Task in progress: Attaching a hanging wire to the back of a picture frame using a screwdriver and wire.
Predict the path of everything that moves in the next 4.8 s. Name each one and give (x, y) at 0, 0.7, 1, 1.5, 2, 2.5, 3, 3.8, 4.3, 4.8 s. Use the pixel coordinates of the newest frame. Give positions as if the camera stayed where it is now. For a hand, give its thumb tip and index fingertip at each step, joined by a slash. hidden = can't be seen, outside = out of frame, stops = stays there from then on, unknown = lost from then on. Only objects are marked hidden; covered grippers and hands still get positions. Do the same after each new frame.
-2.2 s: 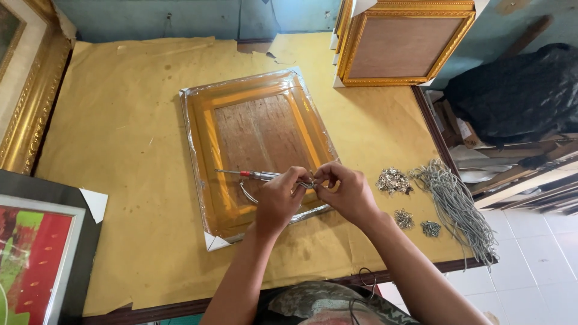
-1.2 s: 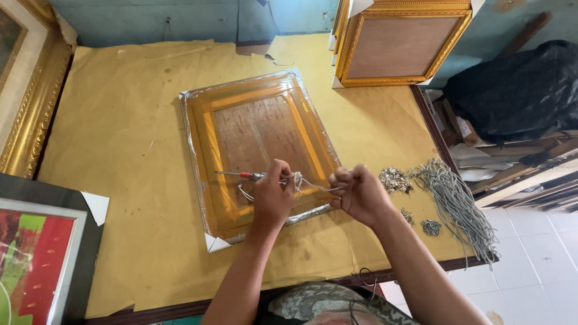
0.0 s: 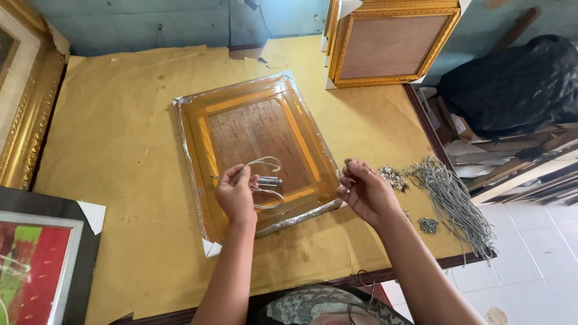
length of gray hanging wire: (264, 181) (237, 179) (237, 179) (237, 179) (237, 179) (272, 174) (279, 180) (265, 203) (231, 195) (231, 195)
small metal ring hanger: (347, 165) (306, 184) stops
small metal ring hanger: hidden hidden (241, 190) (294, 178) (298, 175) (331, 163) (323, 164) (330, 160) (302, 174) (302, 174)
left hand: (247, 167)/(242, 166) (226, 201)/(222, 196) (245, 196)/(235, 192) (293, 185)/(291, 178) (296, 181)/(294, 177) (247, 181)/(244, 183) (261, 171)/(258, 154) (254, 175)/(245, 166) (299, 177)/(300, 172) (299, 179)/(299, 175)
right hand: (351, 167)/(346, 164) (315, 183)/(310, 176) (314, 192)/(309, 186) (300, 177)/(297, 179) (302, 178)/(304, 173) (332, 166)/(335, 166) (324, 167)/(324, 167) (331, 162)/(331, 163) (307, 175)/(303, 174) (305, 175)/(303, 181)

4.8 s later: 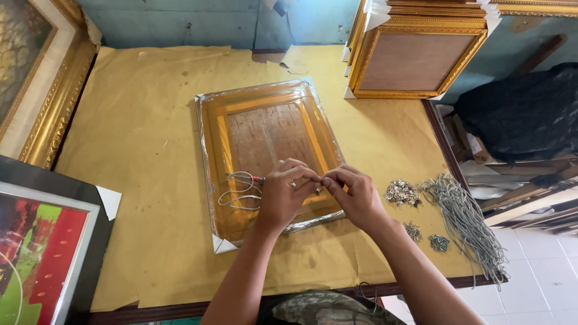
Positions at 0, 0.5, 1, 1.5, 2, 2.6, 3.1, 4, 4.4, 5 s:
small metal ring hanger: (322, 179) (324, 178) (331, 183) (338, 191) (404, 196) (424, 207) (436, 224) (426, 217) (424, 217) (432, 213)
left hand: (318, 184)/(320, 180) (321, 182)/(319, 179) (326, 186)/(328, 188) (339, 192)/(339, 194) (402, 196)/(403, 196) (419, 213)/(418, 213) (435, 224)/(436, 228) (426, 217)/(425, 219) (421, 213)/(422, 215) (431, 214)/(431, 215)
right hand: (324, 181)/(323, 186) (328, 176)/(326, 179) (335, 182)/(331, 184) (341, 198)/(341, 188) (397, 202)/(404, 194) (425, 218)/(427, 213) (434, 229)/(436, 223) (423, 220)/(428, 219) (427, 225)/(426, 222) (428, 218)/(430, 216)

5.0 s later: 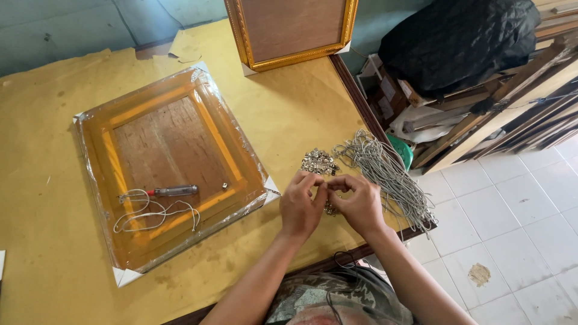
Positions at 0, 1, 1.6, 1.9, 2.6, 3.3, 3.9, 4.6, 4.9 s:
small metal ring hanger: (225, 185) (225, 185) (225, 185) (225, 185) (225, 185) (225, 185) (223, 187) (180, 197) (187, 197)
small metal ring hanger: (326, 183) (331, 183) (319, 184) (322, 186) (326, 162) hidden hidden hidden hidden
left hand: (323, 186)/(323, 187) (329, 180)/(330, 181) (315, 185)/(316, 187) (318, 188)/(318, 187) (297, 189)/(297, 182) (254, 204)/(256, 196) (174, 212)/(173, 201) (160, 204)/(158, 199) (158, 205)/(155, 201)
right hand: (326, 190)/(329, 186) (336, 186)/(335, 177) (334, 196)/(330, 192) (335, 189)/(337, 185) (333, 167)/(326, 160) (302, 199)/(297, 196) (214, 190)/(217, 189) (155, 206)/(153, 195) (164, 200)/(164, 199)

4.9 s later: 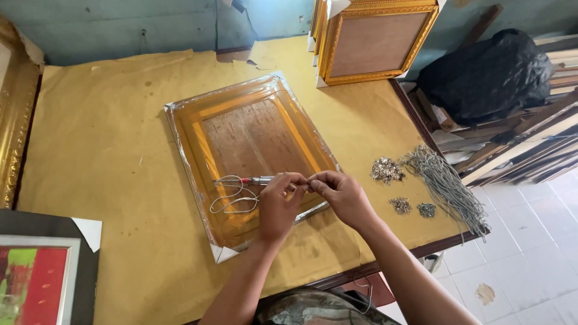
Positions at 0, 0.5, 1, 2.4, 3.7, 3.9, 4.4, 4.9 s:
small metal ring hanger: (308, 184) (321, 179) (320, 178) (320, 180) (379, 200) (399, 208) hidden hidden
left hand: (305, 185)/(308, 182) (321, 182)/(323, 181) (322, 189)/(327, 185) (317, 182)/(320, 183) (380, 200)/(377, 202) (405, 209)/(398, 211) (406, 197)/(396, 204) (402, 183)/(396, 186)
right hand: (312, 182)/(306, 181) (327, 179)/(326, 185) (324, 179)/(328, 188) (330, 181)/(324, 177) (390, 205)/(389, 197) (409, 213)/(405, 208) (424, 201)/(420, 195) (417, 198)/(414, 193)

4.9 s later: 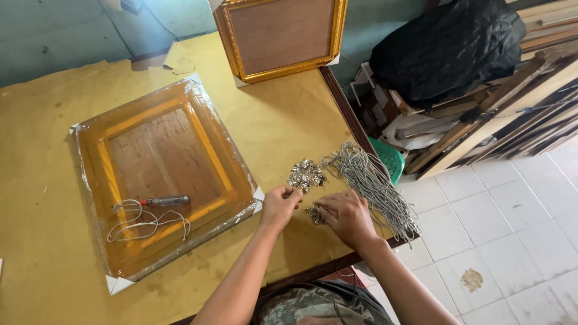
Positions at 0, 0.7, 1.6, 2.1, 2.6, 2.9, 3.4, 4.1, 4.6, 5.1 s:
screwdriver with clear and red handle: (152, 202) (152, 202) (154, 201) (268, 197) (273, 204) stops
length of gray hanging wire: (143, 223) (143, 223) (143, 223) (151, 205) (153, 203) (178, 213) (362, 172) (368, 165) hidden hidden
left hand: (304, 194)/(303, 196) (275, 199)/(274, 192) (116, 244)/(98, 226) (107, 205)/(118, 211) (108, 206)/(109, 213) (127, 203)/(131, 206) (323, 156)/(336, 183) (345, 153)/(329, 138) (242, 184)/(239, 175) (103, 271)/(82, 270)
right hand: (317, 210)/(318, 204) (306, 177)/(301, 171) (164, 212)/(163, 199) (261, 217)/(273, 212) (139, 241)/(146, 223) (183, 235)/(194, 237) (405, 189)/(398, 195) (383, 177)/(382, 165) (293, 182)/(291, 178) (226, 209)/(233, 185)

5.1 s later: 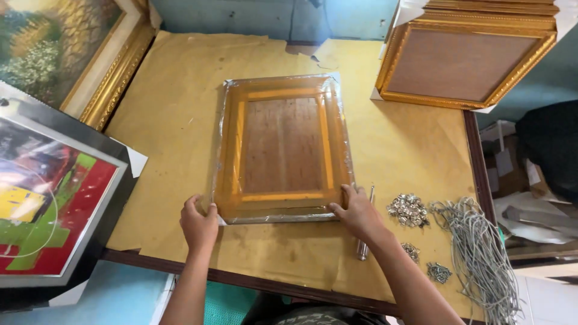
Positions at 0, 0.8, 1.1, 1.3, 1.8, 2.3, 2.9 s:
black picture frame with taped brown backing: (283, 148) (273, 129) (260, 89) (232, 76) (48, 180) (19, 216) (76, 198)
left hand: (213, 205)/(199, 197) (168, 150)/(171, 148) (100, 86)/(126, 66) outside outside outside outside
right hand: (330, 206)/(341, 187) (369, 151)/(370, 144) (363, 64)/(360, 45) outside outside outside (159, 162)/(174, 127)

